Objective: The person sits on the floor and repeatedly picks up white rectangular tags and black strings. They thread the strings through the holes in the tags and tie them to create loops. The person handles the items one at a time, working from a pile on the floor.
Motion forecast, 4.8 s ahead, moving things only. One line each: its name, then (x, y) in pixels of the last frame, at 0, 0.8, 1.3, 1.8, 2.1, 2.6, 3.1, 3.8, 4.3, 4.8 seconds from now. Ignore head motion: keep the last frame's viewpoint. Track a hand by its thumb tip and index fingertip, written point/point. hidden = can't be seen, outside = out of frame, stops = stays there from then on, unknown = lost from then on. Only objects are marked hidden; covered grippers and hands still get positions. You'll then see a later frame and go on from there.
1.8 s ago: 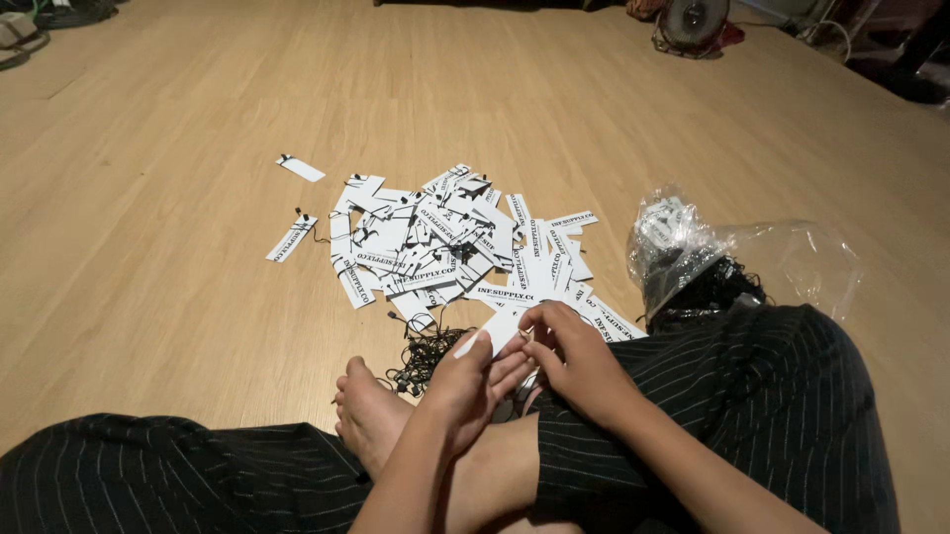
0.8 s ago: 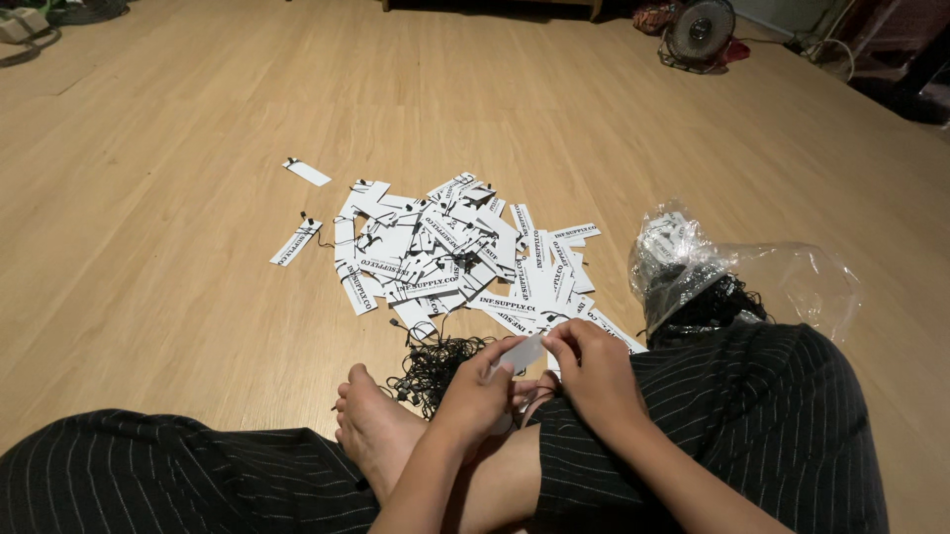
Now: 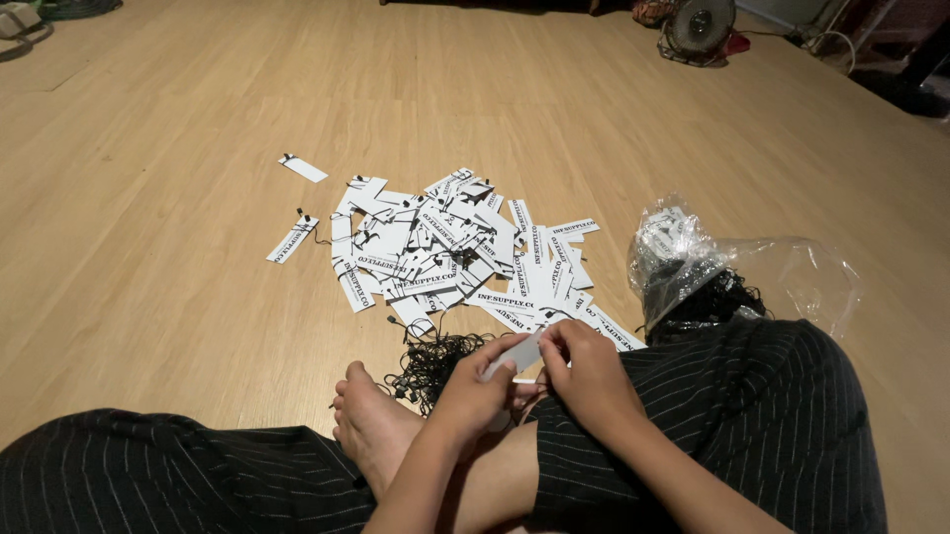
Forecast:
white rectangular tag: (514, 357) (511, 355) (471, 344) (510, 337) (534, 333) (528, 356) (515, 313) (547, 342) (569, 325) (548, 367)
black string with plastic clasp: hidden (542, 334) (463, 307) (531, 344) (564, 329) (534, 341) (529, 336) (541, 331) (558, 320) (547, 330)
left hand: (512, 360)/(530, 340) (524, 354)/(521, 340) (468, 330)/(470, 326) (502, 334)/(512, 349) (541, 337)/(540, 322) (515, 345)/(531, 344) (534, 312)/(524, 301) (554, 346)/(546, 330) (548, 327)/(551, 331) (543, 335)/(542, 347)
right hand: (543, 343)/(547, 347) (537, 346)/(534, 350) (624, 309)/(624, 311) (535, 345)/(542, 345) (561, 320)/(552, 316) (539, 337)/(537, 339) (537, 335)/(532, 338) (549, 334)/(550, 333) (575, 332)/(568, 335) (556, 332)/(549, 336)

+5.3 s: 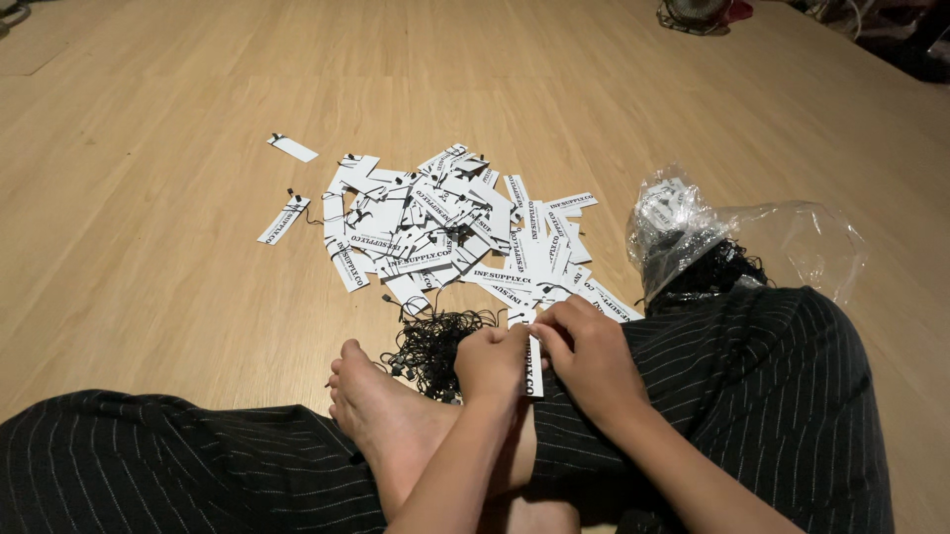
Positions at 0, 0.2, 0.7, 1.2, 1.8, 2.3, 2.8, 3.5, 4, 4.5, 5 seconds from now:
white rectangular tag: (531, 360) (527, 360) (544, 361) (545, 367) (485, 353) (511, 364) (503, 349) (491, 226) stops
black string with plastic clasp: (530, 328) (527, 323) (533, 321) (533, 322) (485, 307) (519, 320) (514, 323) hidden hidden hidden hidden
left hand: (523, 335)/(522, 343) (530, 322)/(530, 329) (540, 327)/(537, 341) (536, 328)/(536, 340) (488, 311)/(489, 312) (521, 328)/(526, 333) (517, 329)/(511, 326) (479, 380)/(470, 367) (495, 334)/(484, 345) (490, 312)/(482, 334) (474, 316)/(476, 293)
right hand: (532, 325)/(538, 328) (530, 323)/(536, 319) (535, 328)/(535, 328) (538, 330)/(533, 329) (488, 313)/(488, 311) (525, 320)/(525, 330) (520, 324)/(532, 331) (541, 335)/(558, 319) (563, 348)/(568, 346) (559, 350)/(571, 343) (564, 334)/(562, 311)

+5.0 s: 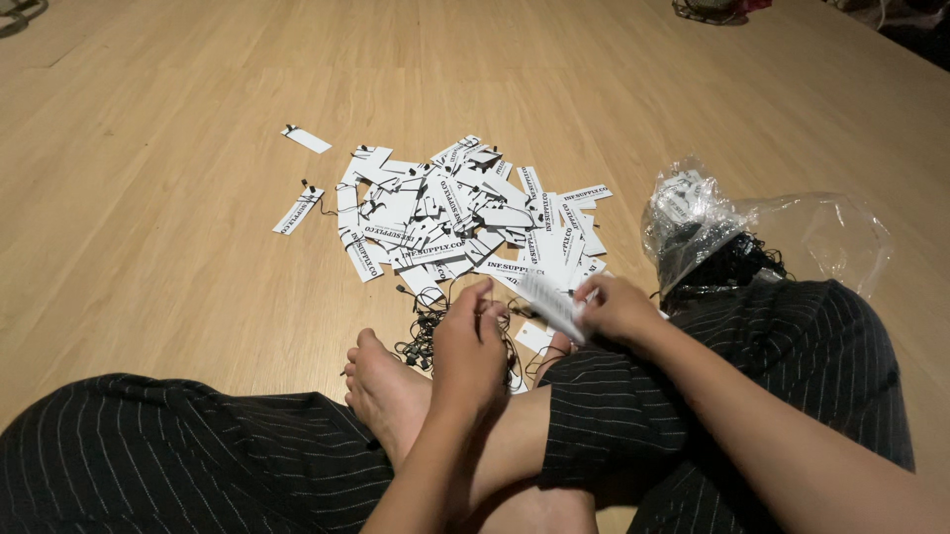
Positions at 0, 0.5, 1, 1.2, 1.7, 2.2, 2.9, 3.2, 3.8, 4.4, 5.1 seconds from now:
white rectangular tag: (551, 304) (523, 318) (500, 305) stops
white rectangular tag: hidden hidden hidden (524, 333) (531, 349) (559, 290) (553, 300) (565, 305) (589, 314) (584, 321) (581, 297)
black string with plastic clasp: (502, 314) (501, 319) (519, 323) (511, 344) (524, 317) (537, 289) (531, 287) (543, 289) (558, 228) (575, 286) (559, 273)
left hand: (489, 307)/(490, 285) (500, 312)/(499, 286) (522, 320)/(519, 317) (527, 340)/(516, 347) (533, 313)/(529, 330) (536, 290)/(526, 270) (525, 297)/(531, 286) (538, 298)/(541, 295) (544, 217)/(553, 210) (560, 283)/(577, 311) (515, 266)/(539, 275)
right hand: (578, 327)/(575, 305) (567, 292)/(562, 291) (537, 354)/(557, 323) (541, 351)/(551, 337) (544, 350)/(552, 342) (553, 288)/(555, 275) (538, 296)/(531, 285) (542, 291)/(539, 279) (588, 270)/(576, 274) (597, 271)/(579, 268) (596, 266)/(588, 269)

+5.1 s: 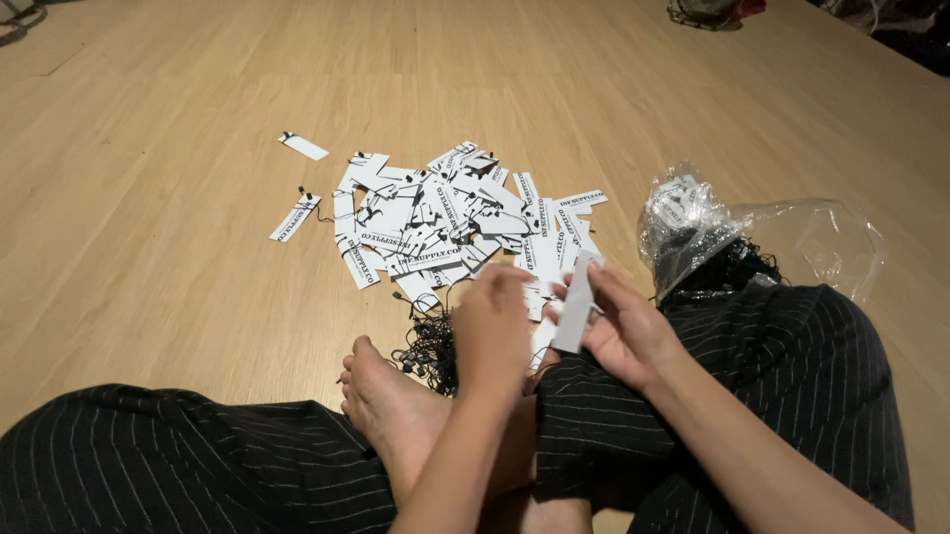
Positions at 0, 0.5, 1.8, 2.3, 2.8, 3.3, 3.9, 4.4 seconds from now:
white rectangular tag: (576, 303) (559, 327) (564, 300) (541, 234) (562, 352) (560, 247) (540, 292) (546, 325)
black string with plastic clasp: (554, 279) (539, 293) (551, 306) (522, 297) (525, 313) (531, 302) (531, 295) (506, 321)
left hand: (510, 272)/(533, 282) (536, 304)/(553, 326) (540, 304)/(543, 341) (507, 267)/(519, 269) (521, 299)/(504, 301) (512, 261)/(503, 278) (511, 267)/(511, 276) (505, 302)/(502, 300)
right hand: (591, 272)/(583, 275) (542, 290)/(526, 285) (599, 269)/(580, 270) (526, 307)/(521, 314) (530, 319)/(527, 311) (528, 309)/(533, 312) (537, 303)/(545, 307) (539, 326)/(536, 311)

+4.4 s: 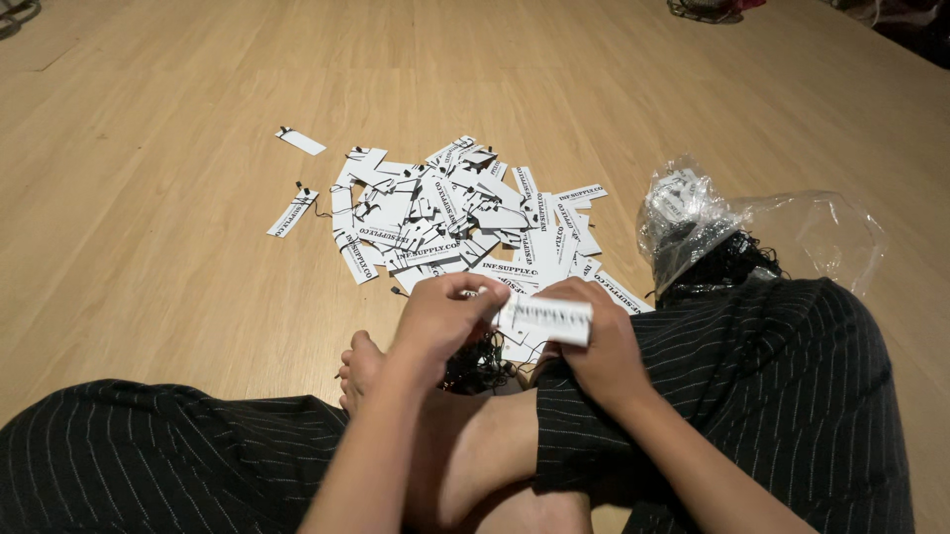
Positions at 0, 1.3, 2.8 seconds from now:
black string with plastic clasp: (506, 313) (533, 312) (528, 320)
left hand: (505, 294)/(502, 293) (509, 329)/(516, 325) (541, 331)/(541, 324)
right hand: (539, 318)/(536, 303) (538, 312)/(536, 313) (534, 332)/(533, 332)

